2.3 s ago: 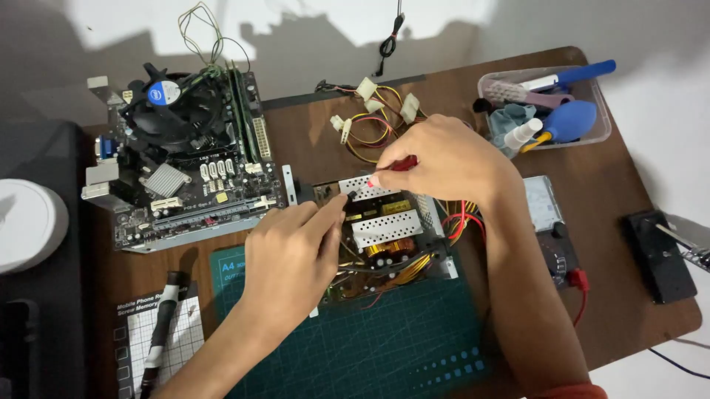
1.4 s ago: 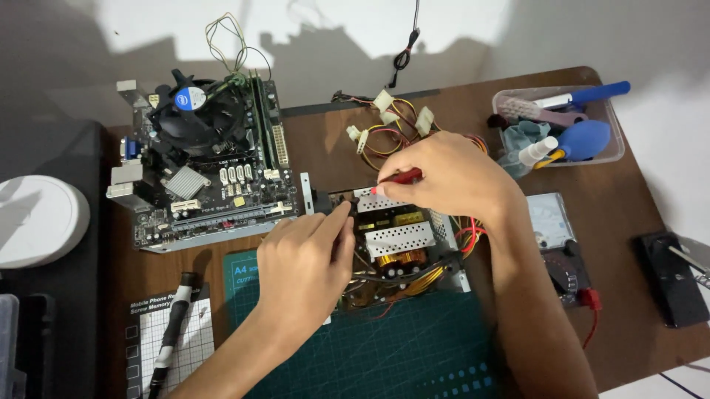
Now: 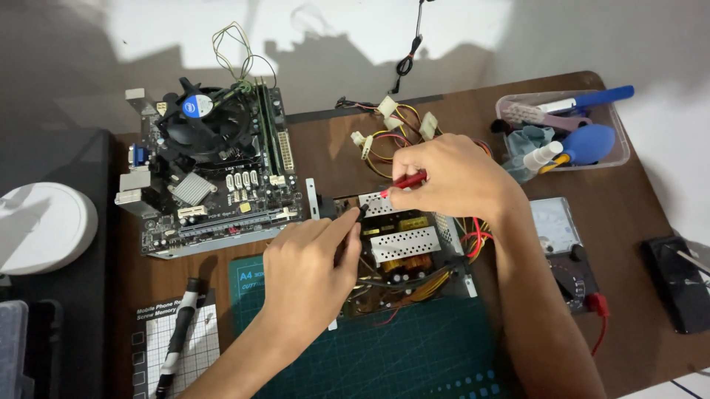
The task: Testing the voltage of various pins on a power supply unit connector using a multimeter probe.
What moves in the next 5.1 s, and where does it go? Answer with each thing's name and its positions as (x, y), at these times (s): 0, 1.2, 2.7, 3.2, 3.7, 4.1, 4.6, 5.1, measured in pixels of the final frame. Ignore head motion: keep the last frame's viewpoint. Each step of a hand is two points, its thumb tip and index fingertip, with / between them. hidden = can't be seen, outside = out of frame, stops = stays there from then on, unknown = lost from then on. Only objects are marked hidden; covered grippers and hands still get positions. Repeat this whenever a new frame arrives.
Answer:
right hand: (395, 196)/(410, 198) (394, 194)/(390, 194) (389, 195)/(386, 204) stops

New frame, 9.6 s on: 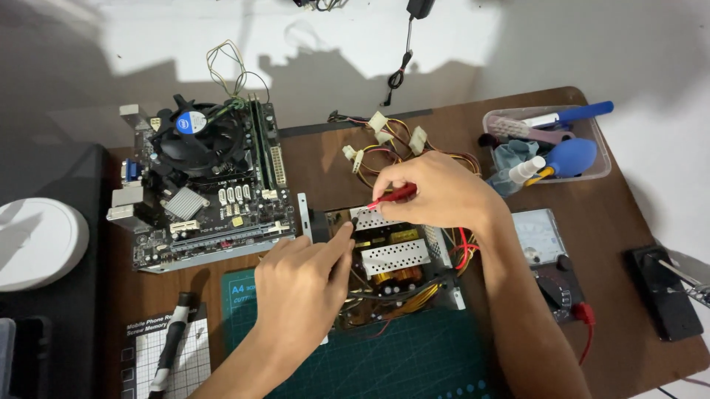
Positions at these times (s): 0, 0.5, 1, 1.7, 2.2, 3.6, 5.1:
right hand: (388, 207)/(382, 211) (389, 207)/(383, 211) (386, 209)/(380, 212) (384, 213)/(380, 216) (384, 211)/(380, 214) (385, 211)/(381, 215) (375, 218)/(378, 209)

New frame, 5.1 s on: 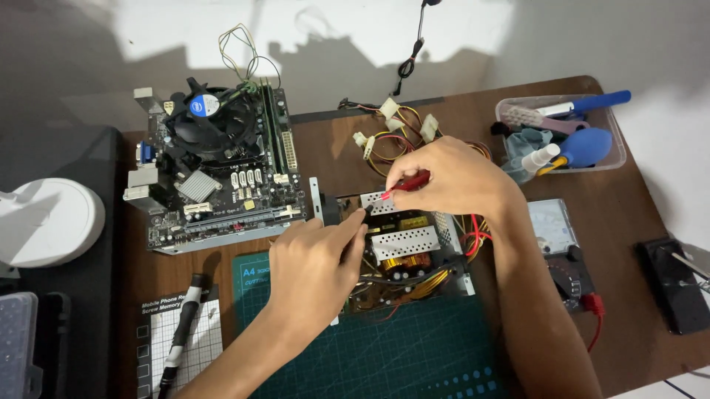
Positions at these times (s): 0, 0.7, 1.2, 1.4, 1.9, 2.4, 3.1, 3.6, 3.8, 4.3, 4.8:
right hand: (386, 203)/(389, 195) (396, 190)/(388, 195) (395, 191)/(388, 196) (393, 192)/(387, 198) (394, 192)/(387, 197) (400, 192)/(392, 198) stops

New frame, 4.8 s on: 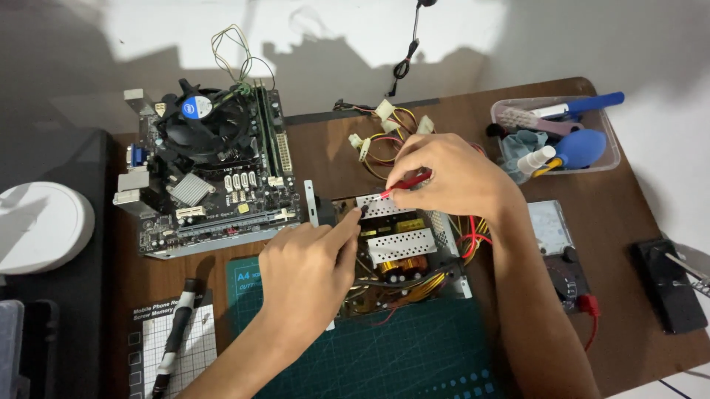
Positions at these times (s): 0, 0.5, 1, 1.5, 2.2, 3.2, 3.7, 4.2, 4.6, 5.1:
left hand: (347, 230)/(359, 216) (346, 229)/(360, 214) (346, 229)/(356, 213) (347, 229)/(348, 219) (348, 228)/(353, 219) (350, 231)/(355, 214) (350, 230)/(354, 216) (348, 231)/(347, 228) (349, 228)/(347, 223) (350, 229)/(350, 221)

